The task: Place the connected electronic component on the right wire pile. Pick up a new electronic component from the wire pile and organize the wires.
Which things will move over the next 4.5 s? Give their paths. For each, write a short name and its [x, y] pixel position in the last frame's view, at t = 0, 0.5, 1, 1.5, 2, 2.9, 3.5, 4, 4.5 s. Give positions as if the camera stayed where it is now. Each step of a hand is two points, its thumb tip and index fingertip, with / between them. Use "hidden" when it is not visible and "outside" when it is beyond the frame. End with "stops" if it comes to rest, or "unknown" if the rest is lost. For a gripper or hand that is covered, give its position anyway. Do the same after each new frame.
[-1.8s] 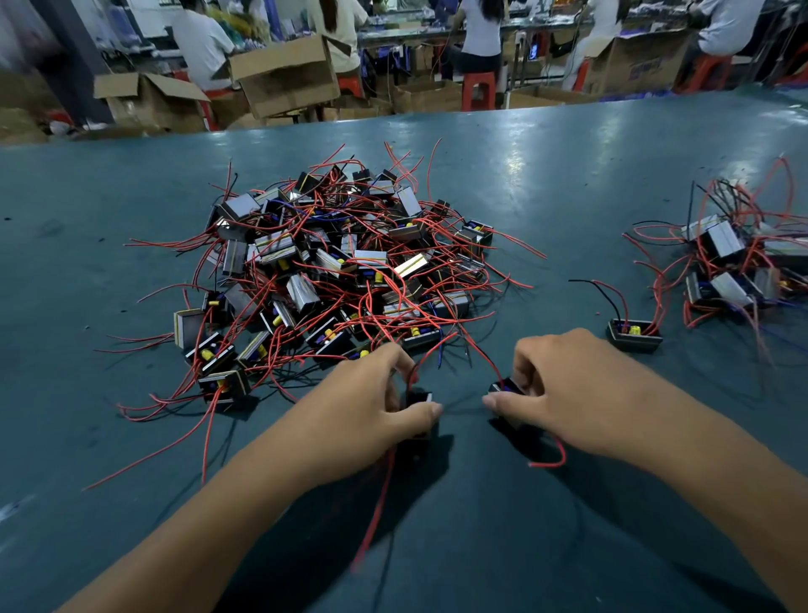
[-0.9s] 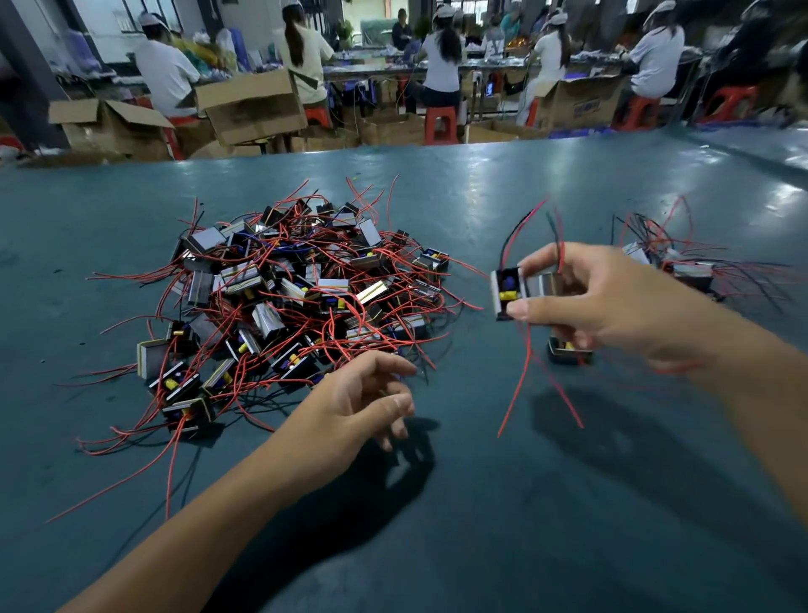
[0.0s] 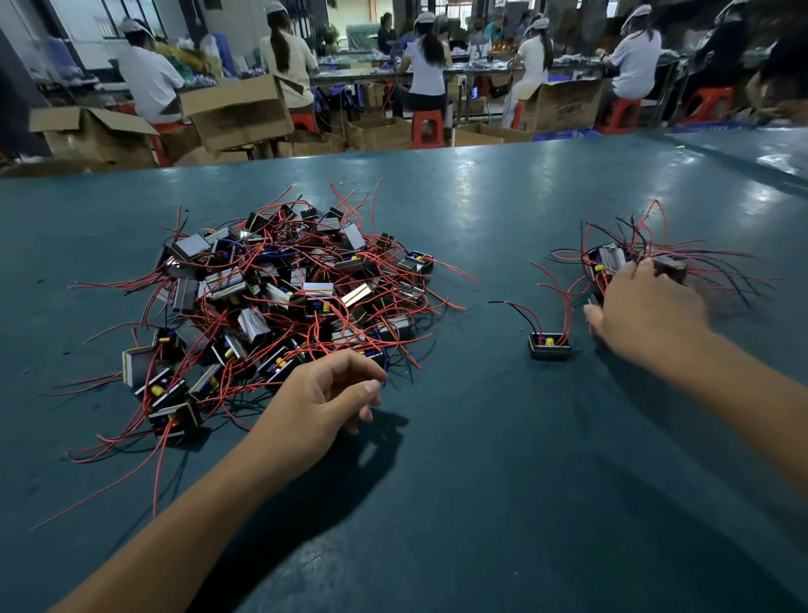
black module with red wires: [363, 360] [363, 360] [363, 360] [361, 359] [375, 383] [393, 366] [363, 474] [359, 464] [348, 376]
left hand: [373, 381]/[387, 381] [373, 387]/[382, 387] [325, 358]/[326, 325] [286, 338]/[294, 297] [321, 348]/[326, 340] [309, 360]/[321, 344] [286, 323]/[302, 320] [366, 477]/[362, 445] [340, 382]/[344, 373]
right hand: [591, 306]/[636, 278] [500, 288]/[517, 289] [391, 347]/[396, 339] [367, 373]/[364, 336] [371, 397]/[385, 372] [393, 392]/[389, 338] [386, 474]/[369, 419] [401, 416]/[410, 408] [416, 341]/[435, 348]

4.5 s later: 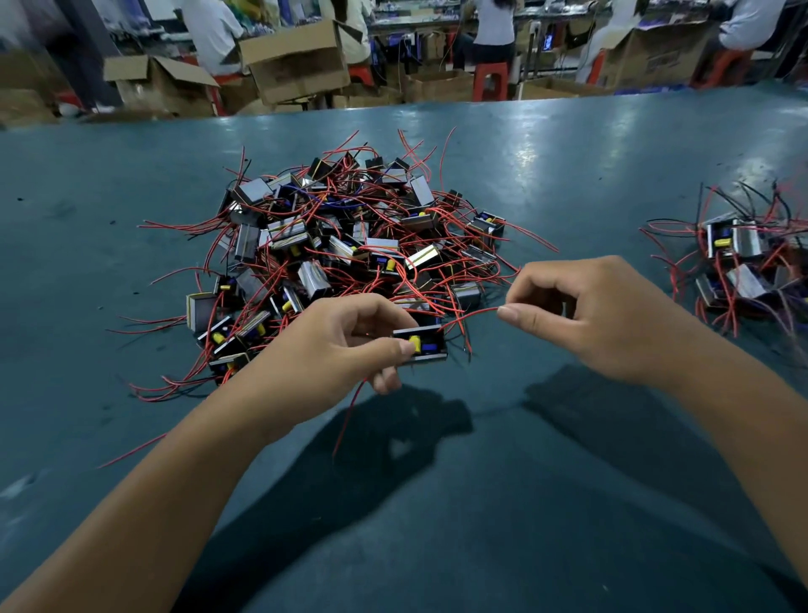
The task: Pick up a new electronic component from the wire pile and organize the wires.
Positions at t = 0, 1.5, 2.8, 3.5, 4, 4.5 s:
black module with red wires: [420, 344] [466, 329] [635, 319] hidden hidden hidden
black module with red wires: [365, 340] [365, 340] [365, 340] [356, 343] [347, 290] [429, 296]
left hand: [409, 349]/[413, 340] [440, 360]/[454, 335] [375, 297]/[383, 310] [379, 350]/[353, 319] [343, 281]/[337, 271] [423, 316]/[421, 258]
right hand: [501, 311]/[521, 321] [456, 331]/[463, 338] [623, 333]/[636, 318] [510, 333]/[536, 320] [495, 321]/[516, 314] [472, 305]/[462, 310]

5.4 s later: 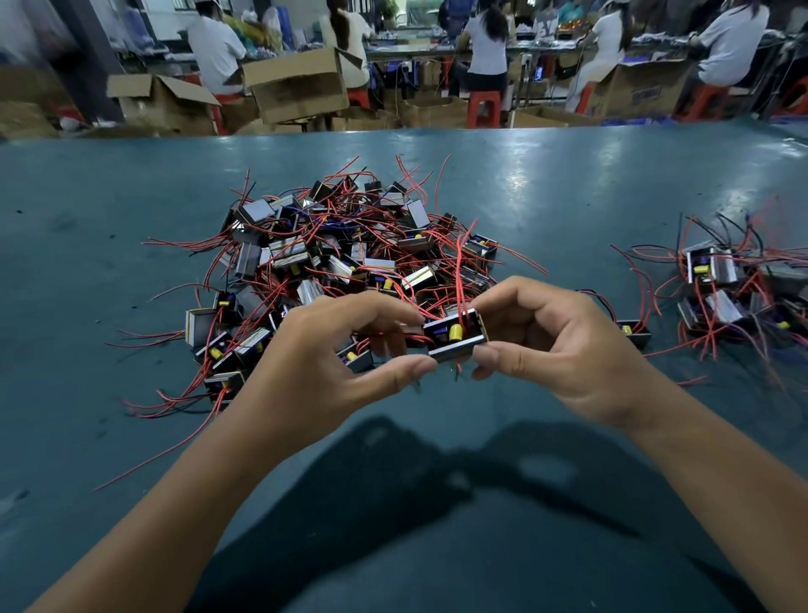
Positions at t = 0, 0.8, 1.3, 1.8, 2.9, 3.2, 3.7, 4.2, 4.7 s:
black module with red wires: [454, 335] [455, 432] [441, 459] [427, 422] [405, 420] [396, 431] stops
black module with red wires: [356, 358] [356, 358] [356, 358] hidden hidden [352, 364] [378, 327] [415, 333] [507, 317]
left hand: [431, 361]/[422, 322] [390, 405]/[415, 410] [432, 480]/[470, 444] [452, 446]/[440, 408] [432, 434]/[411, 404] [365, 349]/[348, 349] [392, 342]/[375, 320] [424, 338]/[406, 302] [414, 420]/[404, 379]
right hand: [478, 355]/[465, 322] [475, 437]/[446, 408] [471, 382]/[466, 372] [476, 353]/[477, 370] [470, 337]/[457, 349] [483, 326]/[470, 339] [484, 314]/[469, 322] [441, 358]/[440, 293] [501, 346]/[504, 319]

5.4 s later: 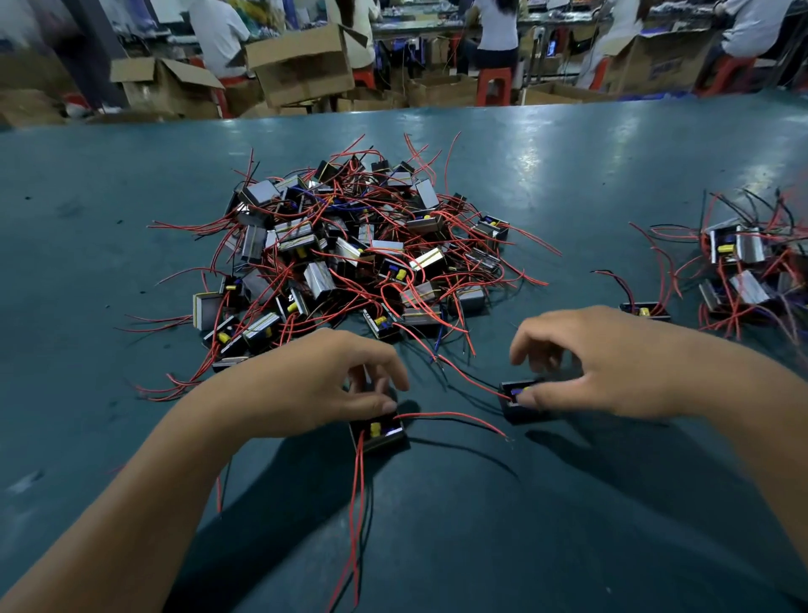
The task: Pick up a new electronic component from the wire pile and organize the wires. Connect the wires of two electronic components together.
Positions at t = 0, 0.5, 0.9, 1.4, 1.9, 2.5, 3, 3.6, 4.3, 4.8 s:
black module with red wires: [379, 431] [390, 437] [391, 443] [398, 453] [397, 454] [373, 432] [367, 441] [361, 437] [354, 444] [326, 432]
left hand: [398, 407]/[406, 397] [411, 415]/[423, 420] [397, 421]/[416, 421] [395, 439]/[406, 430] [396, 437]/[406, 429] [366, 408]/[385, 412] [433, 391]/[433, 393] [426, 379]/[426, 380] [428, 402]/[419, 397] [401, 412]/[399, 405]
right hand: [511, 399]/[514, 366] [468, 441]/[481, 433] [469, 402]/[482, 409] [488, 393]/[504, 393] [509, 374]/[517, 371] [502, 376]/[511, 379] [494, 385]/[510, 389] [512, 365]/[520, 367] [470, 387]/[483, 399] [505, 381]/[506, 367]

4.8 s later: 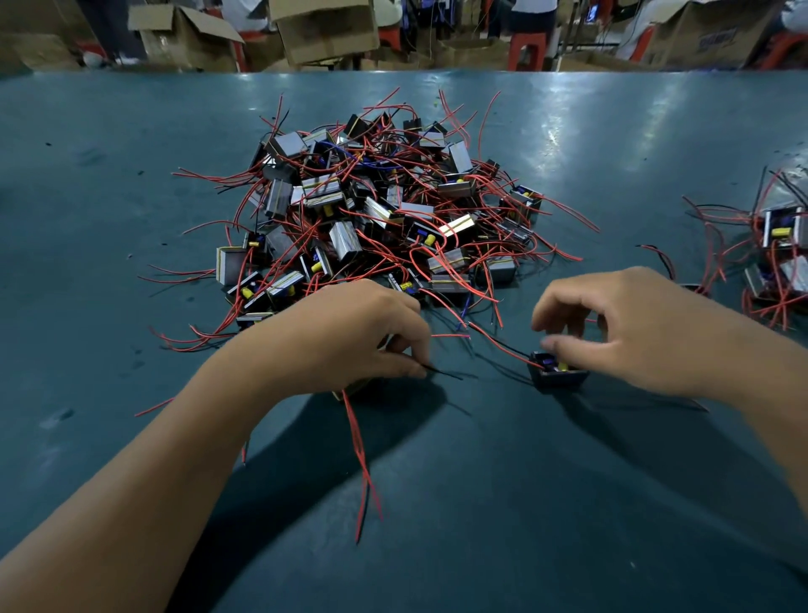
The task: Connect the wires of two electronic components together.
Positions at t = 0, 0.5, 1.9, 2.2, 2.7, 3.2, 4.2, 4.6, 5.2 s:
black module with red wires: [558, 369] [568, 342] [531, 337] [544, 329] [550, 324] [553, 335] [541, 366] stops
left hand: [426, 375]/[424, 368] [463, 305]/[442, 314] [448, 285]/[447, 278] [459, 287]/[465, 252] [481, 303]/[475, 295] [460, 337]/[446, 334] [468, 360]/[463, 356] [468, 358]/[461, 354] [459, 347]/[459, 343]
right hand: [536, 351]/[539, 336] [532, 369]/[550, 330] [496, 367]/[512, 323] [499, 355]/[523, 316] [501, 350]/[529, 316] [513, 355]/[536, 327] [522, 361]/[541, 354] [521, 361]/[538, 355] [536, 364]/[547, 358]

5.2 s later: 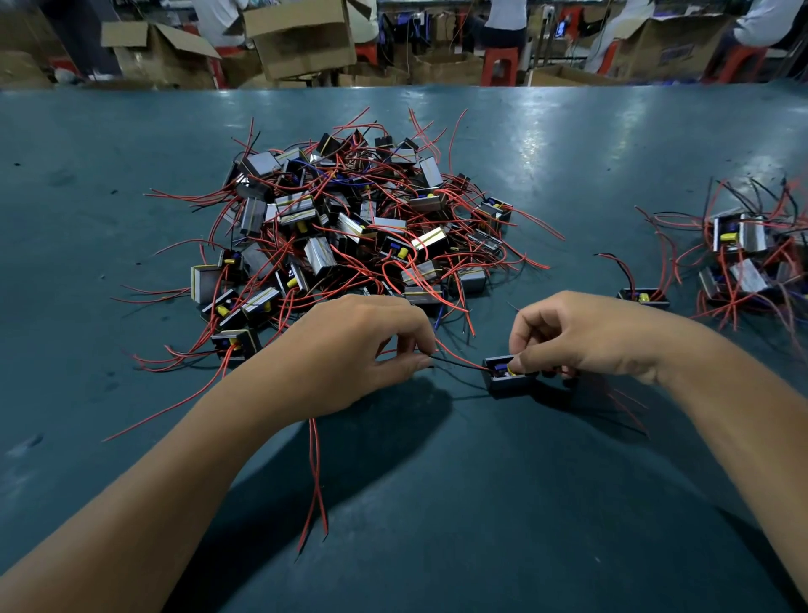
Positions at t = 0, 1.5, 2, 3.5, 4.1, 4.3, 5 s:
black module with red wires: [509, 374] [497, 360] hidden [493, 387] stops
left hand: [429, 357]/[430, 353] [435, 350]/[427, 352] [427, 365]/[425, 352] [431, 338]/[412, 320] [439, 335]/[421, 316] [439, 336]/[421, 317] [439, 346]/[428, 327]
right hand: [506, 370]/[516, 364] [443, 352]/[447, 350] [459, 341]/[462, 347] [442, 338]/[437, 337] [441, 327]/[438, 336] stops

